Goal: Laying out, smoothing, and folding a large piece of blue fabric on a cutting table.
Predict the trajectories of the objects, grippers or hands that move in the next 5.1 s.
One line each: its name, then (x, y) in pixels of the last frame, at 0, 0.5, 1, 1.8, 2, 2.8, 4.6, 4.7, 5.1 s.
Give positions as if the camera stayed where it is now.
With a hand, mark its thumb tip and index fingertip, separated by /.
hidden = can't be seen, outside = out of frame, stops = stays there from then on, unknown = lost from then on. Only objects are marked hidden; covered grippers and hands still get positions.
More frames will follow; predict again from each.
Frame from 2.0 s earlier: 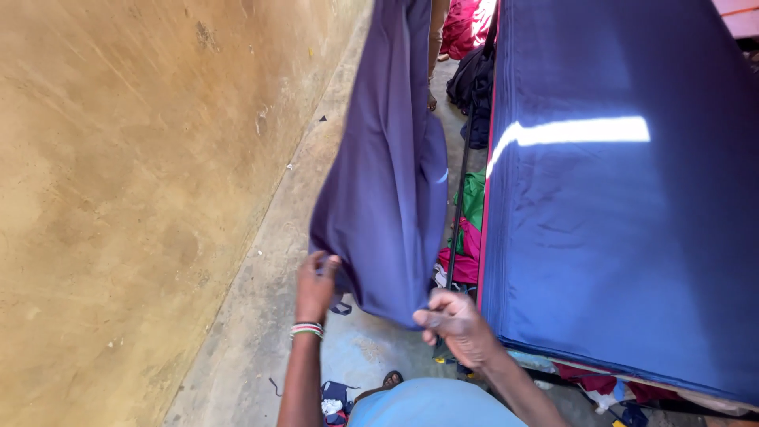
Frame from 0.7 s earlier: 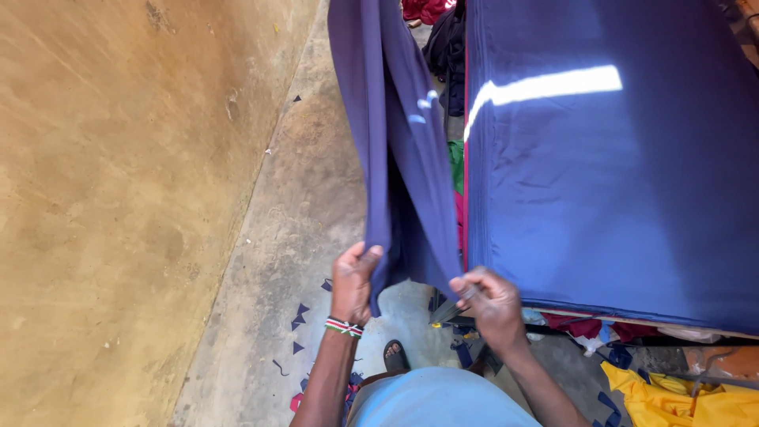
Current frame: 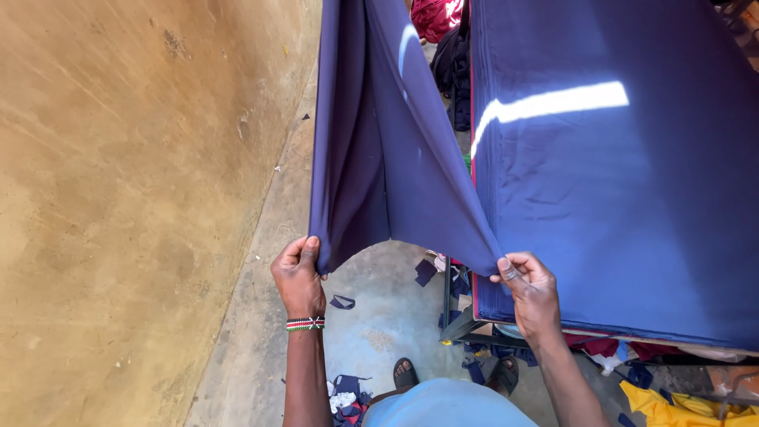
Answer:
large navy blue fabric sheet: (385, 142) (402, 150) (418, 144) (416, 133) (408, 135) (406, 142) (238, 110) (177, 115) (224, 115)
left hand: (315, 239)/(317, 238) (302, 246)/(307, 245) (417, 240)/(418, 240) (424, 262)/(432, 263) (421, 264)/(429, 266) (412, 280)/(423, 278) (108, 210)/(115, 216) unknown
right hand: (503, 260)/(502, 260) (525, 246)/(529, 245) (428, 278)/(429, 274) (434, 273)/(432, 266) (433, 275)/(430, 269) (428, 289)/(421, 287) (372, 278)/(362, 281) (373, 280)/(363, 280) (418, 274)/(417, 277)

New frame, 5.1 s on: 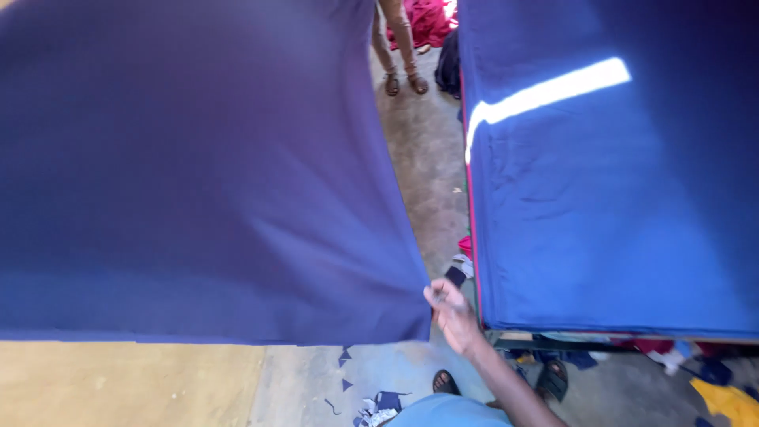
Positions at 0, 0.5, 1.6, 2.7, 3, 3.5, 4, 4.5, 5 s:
large navy blue fabric sheet: (219, 166) (419, 141) (697, 136) (677, 212) (688, 228) (691, 239) (642, 251) (686, 226) (732, 208)
right hand: (425, 287)/(426, 290) (670, 239)/(674, 235) outside outside outside outside outside outside outside

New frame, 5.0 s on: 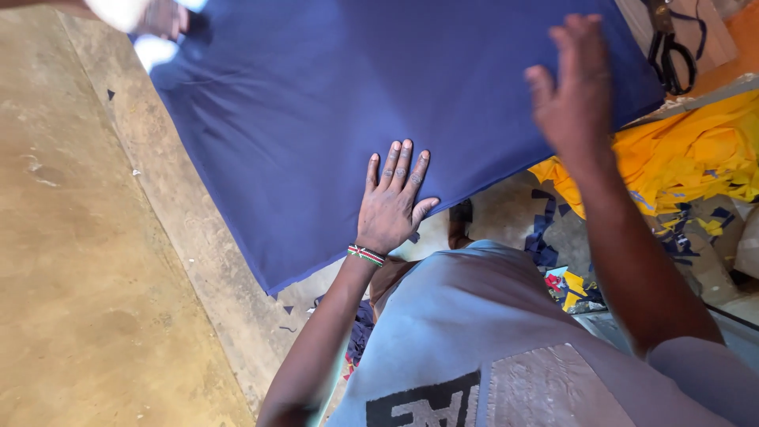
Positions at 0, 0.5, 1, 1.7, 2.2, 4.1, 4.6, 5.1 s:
large navy blue fabric sheet: (391, 101) (374, 88) (373, 81) (372, 59) (351, 7) outside outside (344, 12)
left hand: (440, 200)/(426, 153) (394, 189)/(376, 149) (283, 219)/(262, 199) (263, 227)/(237, 210) (262, 229)/(235, 211) unknown
right hand: (536, 71)/(554, 32) (439, 134)/(457, 85) (559, 62)/(579, 18) (562, 64)/(578, 23) (560, 68)/(577, 27) outside outside outside

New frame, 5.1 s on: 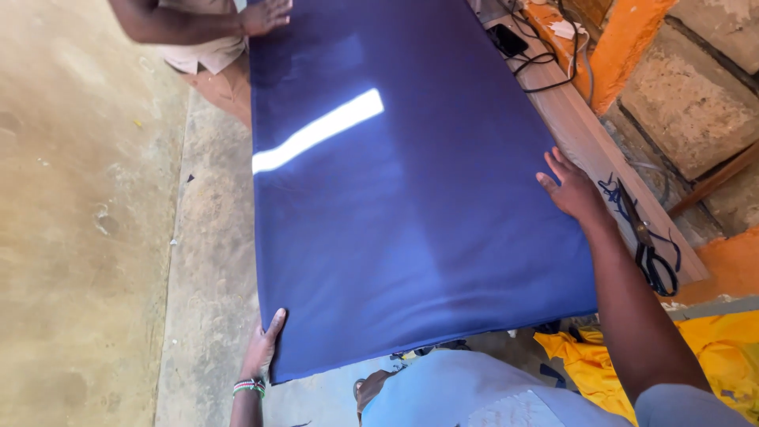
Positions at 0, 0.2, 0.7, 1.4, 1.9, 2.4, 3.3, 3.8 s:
right hand: (541, 177)/(547, 155) (548, 200)/(558, 177) (559, 216)/(567, 190) stops

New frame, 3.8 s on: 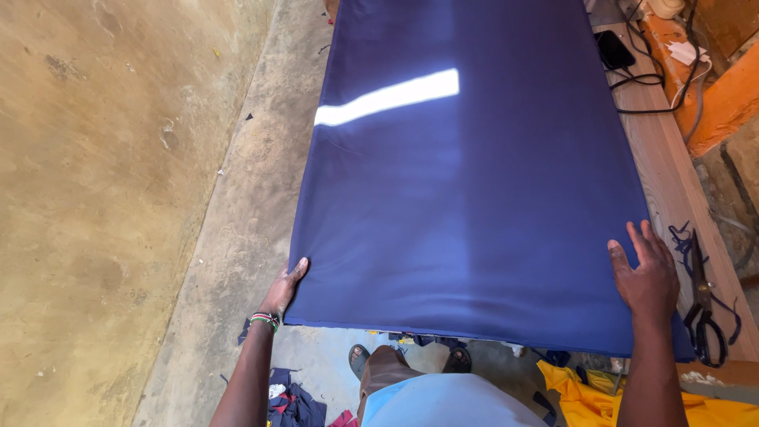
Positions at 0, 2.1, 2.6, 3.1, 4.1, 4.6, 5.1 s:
large navy blue fabric sheet: (468, 152) (517, 147) (519, 143) (495, 147) (488, 156) (500, 158) (475, 138)
right hand: (613, 245)/(629, 223) (618, 235)/(633, 216) (619, 235)/(633, 216) (619, 238)/(636, 219) (630, 239)/(641, 222) (639, 239)/(651, 226) (617, 241)/(627, 225)

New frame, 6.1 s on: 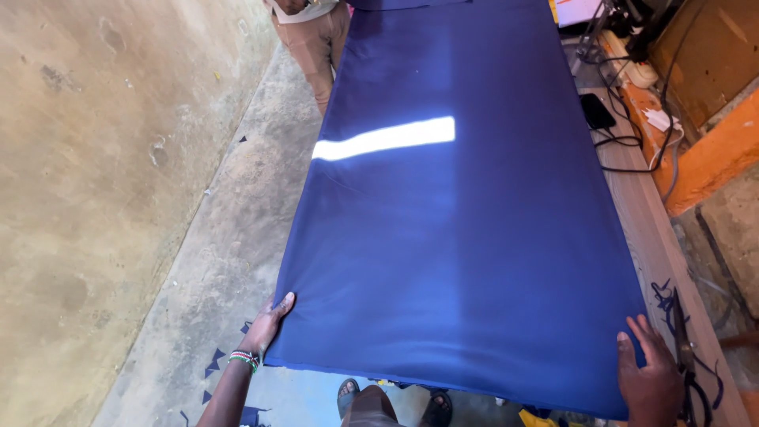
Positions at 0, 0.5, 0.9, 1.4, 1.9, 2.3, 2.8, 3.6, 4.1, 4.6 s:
right hand: (622, 335)/(628, 318) (625, 335)/(630, 320) (625, 334)/(630, 319) (626, 335)/(632, 318) (624, 334)/(629, 318) (623, 336)/(626, 319) (624, 334)/(628, 317) (626, 328)/(629, 314) (537, 223)/(536, 207) (522, 203)/(519, 194)

